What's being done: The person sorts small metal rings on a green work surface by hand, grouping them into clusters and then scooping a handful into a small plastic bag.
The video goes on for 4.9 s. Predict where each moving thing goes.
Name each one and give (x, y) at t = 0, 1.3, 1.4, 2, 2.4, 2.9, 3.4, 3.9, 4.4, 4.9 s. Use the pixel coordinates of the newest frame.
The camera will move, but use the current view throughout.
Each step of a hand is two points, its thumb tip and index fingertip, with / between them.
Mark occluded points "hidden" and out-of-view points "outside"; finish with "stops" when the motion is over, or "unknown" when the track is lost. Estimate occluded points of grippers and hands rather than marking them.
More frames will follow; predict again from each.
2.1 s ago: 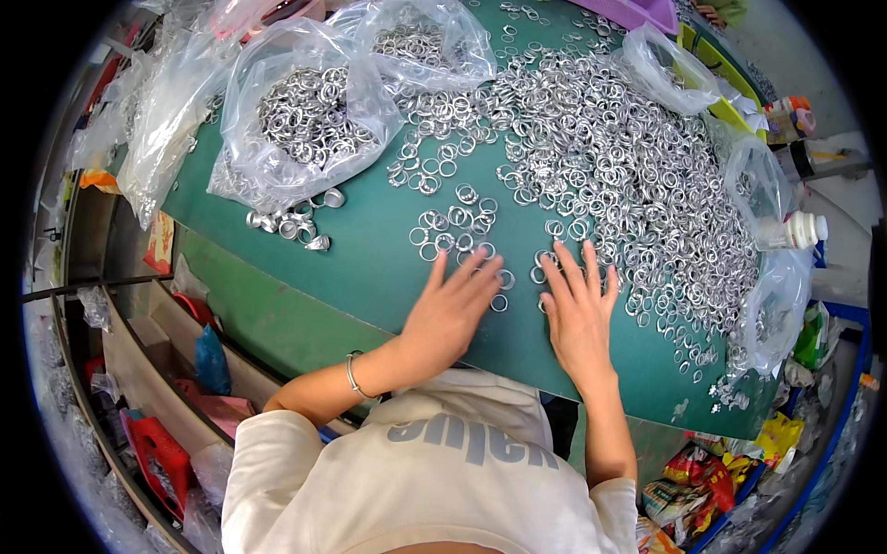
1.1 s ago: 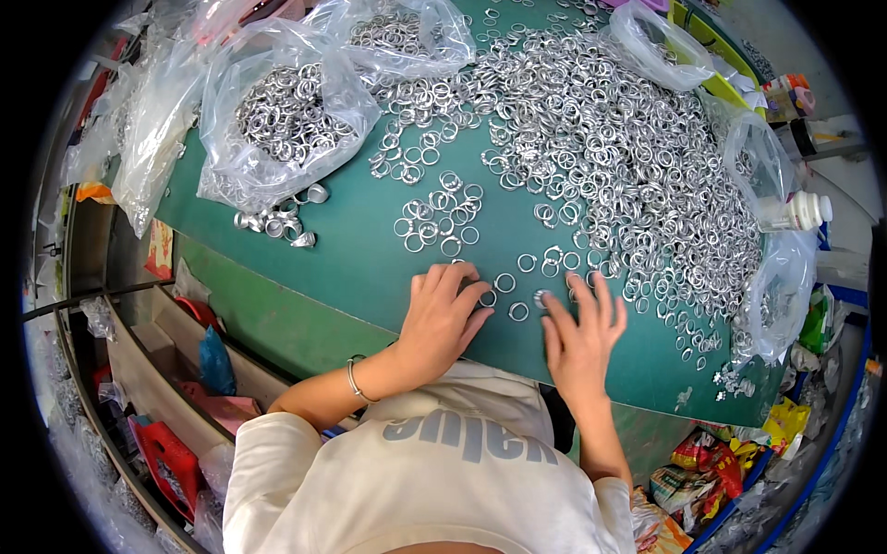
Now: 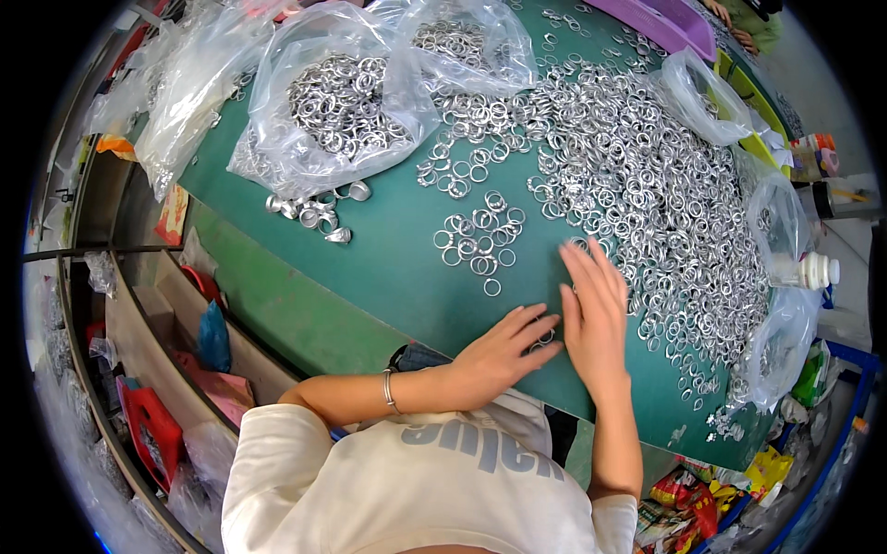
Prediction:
left hand: (530, 369)/(555, 343) (472, 283)/(484, 259) (477, 287)/(490, 264) (466, 232)/(471, 210) (494, 283)/(499, 270) (522, 351)/(552, 332) (517, 324)/(558, 302) (523, 344)/(554, 317) (505, 262)/(545, 241) (592, 273)/(631, 261)
right hand: (565, 292)/(563, 258) (520, 233)/(511, 211) (512, 232)/(501, 211) (530, 264)/(528, 246) (577, 265)/(577, 245) (573, 321)/(573, 297) (584, 329)/(593, 301) (600, 367)/(613, 347) (619, 343)/(643, 321) (642, 352)/(648, 336)

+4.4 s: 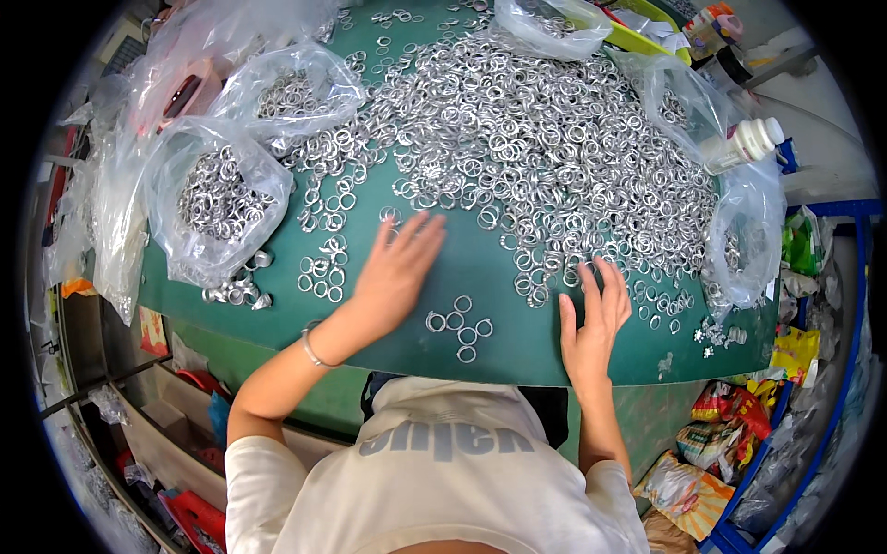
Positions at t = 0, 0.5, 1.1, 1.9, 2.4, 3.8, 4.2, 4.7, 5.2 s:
left hand: (412, 266)/(438, 233) (497, 243)/(530, 215) (421, 250)/(438, 228) (458, 260)/(472, 230) (488, 230)/(499, 209) (418, 193)/(426, 176) (476, 215)/(512, 190) (463, 230)/(494, 202) (493, 215)/(537, 187)
right hand: (555, 298)/(571, 267) (589, 296)/(588, 278) (569, 293)/(572, 271) (557, 253)/(561, 241) (537, 272)/(544, 267) (565, 263)/(568, 249) (568, 262)/(569, 247) (551, 221)/(554, 205) (539, 221)/(552, 180)

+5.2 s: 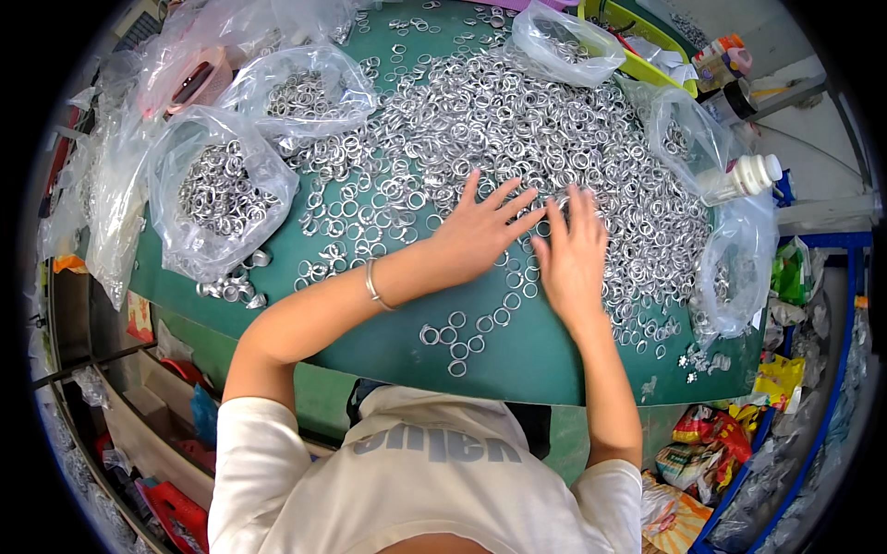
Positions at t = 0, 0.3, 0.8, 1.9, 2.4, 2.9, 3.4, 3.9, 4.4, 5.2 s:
silver metal ring: hidden hidden hidden hidden hidden hidden (505, 290) (518, 312) (511, 328) (637, 359)
left hand: (491, 233)/(536, 209) (430, 238)/(464, 214) (437, 253)/(465, 234) (433, 253)/(434, 240) (444, 257)/(447, 239) (475, 239)/(477, 228) (494, 289)/(496, 291) (507, 305)/(511, 308) (497, 326)/(507, 314) (562, 370)/(590, 340)
right hand: (535, 242)/(551, 203) (552, 303)/(559, 270) (547, 256)/(553, 235) (485, 251)/(485, 230) (512, 229)/(516, 223) (528, 303)/(529, 288) (511, 300)/(514, 283) (537, 310)/(526, 312) (538, 335)/(525, 330) (642, 371)/(636, 368)

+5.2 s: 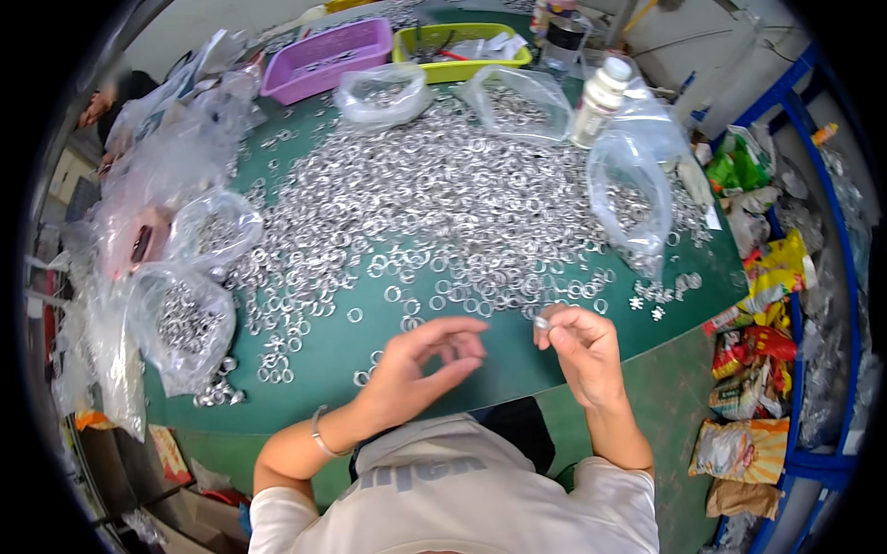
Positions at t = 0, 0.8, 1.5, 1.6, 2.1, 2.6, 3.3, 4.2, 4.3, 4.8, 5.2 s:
silver metal ring: (541, 323) (496, 363) (485, 364) (486, 364) (483, 360) (491, 351) (533, 319) (706, 284) (707, 284) hidden hidden
left hand: (468, 363)/(481, 327) (477, 367)/(494, 345) (478, 377)/(473, 343) (478, 376)/(474, 343) (475, 370)/(474, 341) (494, 362)/(503, 342) (517, 342)/(506, 338) (448, 367)/(457, 351) (450, 362)/(461, 348) (462, 297)/(467, 293) (427, 323)/(438, 310)
right hand: (552, 332)/(546, 332) (500, 365)/(497, 357) (489, 374)/(490, 359) (490, 374)/(491, 359) (486, 366)/(490, 357) (498, 354)/(507, 346) (545, 319)/(542, 321) (706, 285)/(705, 287) (706, 286)/(707, 289) (691, 277)/(695, 278) (709, 281)/(718, 280)

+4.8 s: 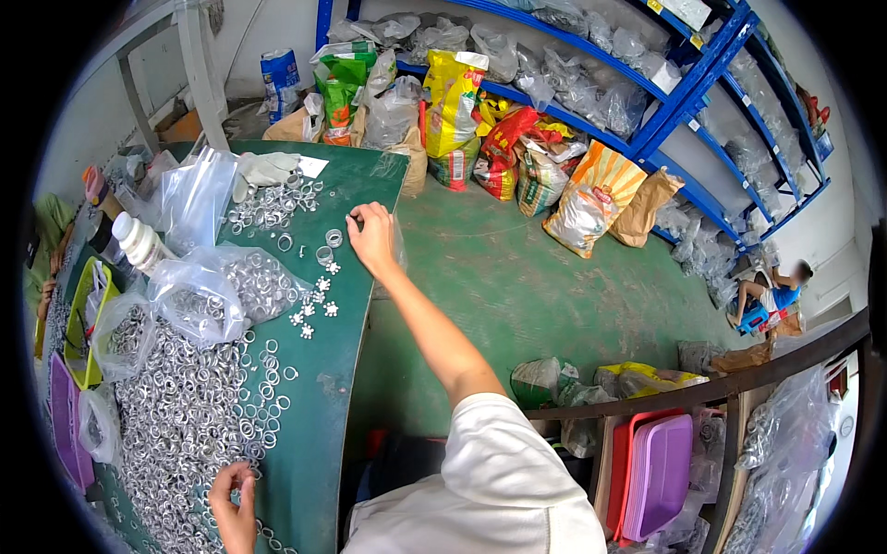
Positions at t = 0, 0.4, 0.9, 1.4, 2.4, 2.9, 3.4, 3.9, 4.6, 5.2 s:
left hand: (246, 478)/(244, 470) (255, 515)/(247, 503) (291, 553)/(269, 545) outside/(254, 544) outside outside/(335, 536) (355, 540)/(373, 542) outside outside outside/(287, 547)
right hand: (350, 220)/(354, 217) (357, 208)/(362, 197) (271, 484)/(251, 485) (291, 507)/(268, 515) (331, 549)/(281, 544) outside (262, 502)/(238, 497) (283, 506)/(248, 489) (261, 470)/(237, 449) (277, 497)/(255, 493)

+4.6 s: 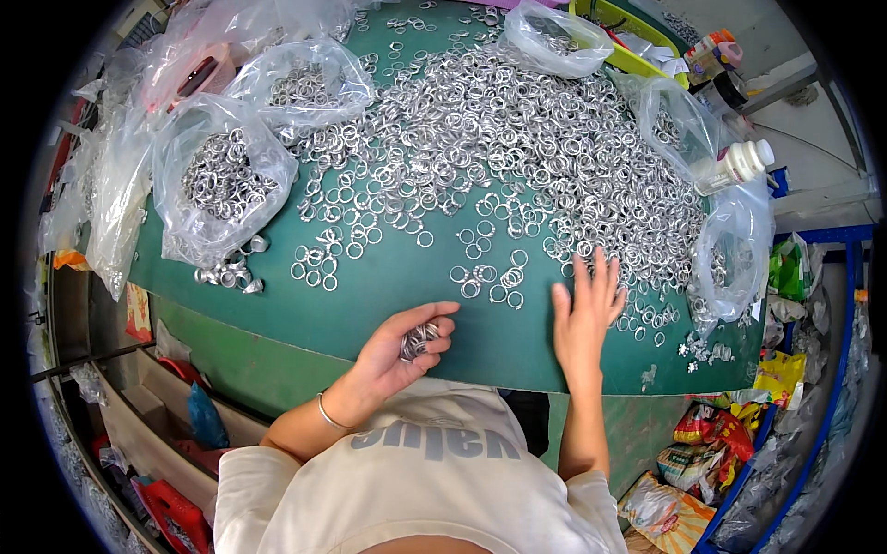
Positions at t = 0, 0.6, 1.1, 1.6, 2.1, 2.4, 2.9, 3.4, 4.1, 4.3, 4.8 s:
handful of silver rings: (419, 341) (419, 338) (431, 337) (453, 338) (382, 260) (433, 205) (555, 44) hidden hidden hidden hidden
left hand: (425, 311)/(448, 310) (441, 309)/(457, 310) (460, 331)/(465, 325) (465, 303)/(483, 316) (374, 217)/(400, 228) (422, 167)/(458, 172) (562, 25)/(561, 28) (542, 290)/(571, 260) (499, 323)/(528, 295) (463, 310)/(491, 283) (434, 316)/(459, 284)
right hand: (552, 287)/(573, 259) (528, 309)/(534, 282) (498, 328)/(503, 311) (509, 326)/(506, 319) (516, 317)/(512, 310) (531, 314)/(530, 307) (558, 313)/(557, 306) (571, 271)/(599, 245) (544, 305)/(564, 274) (542, 319)/(552, 291) (493, 339)/(506, 302)

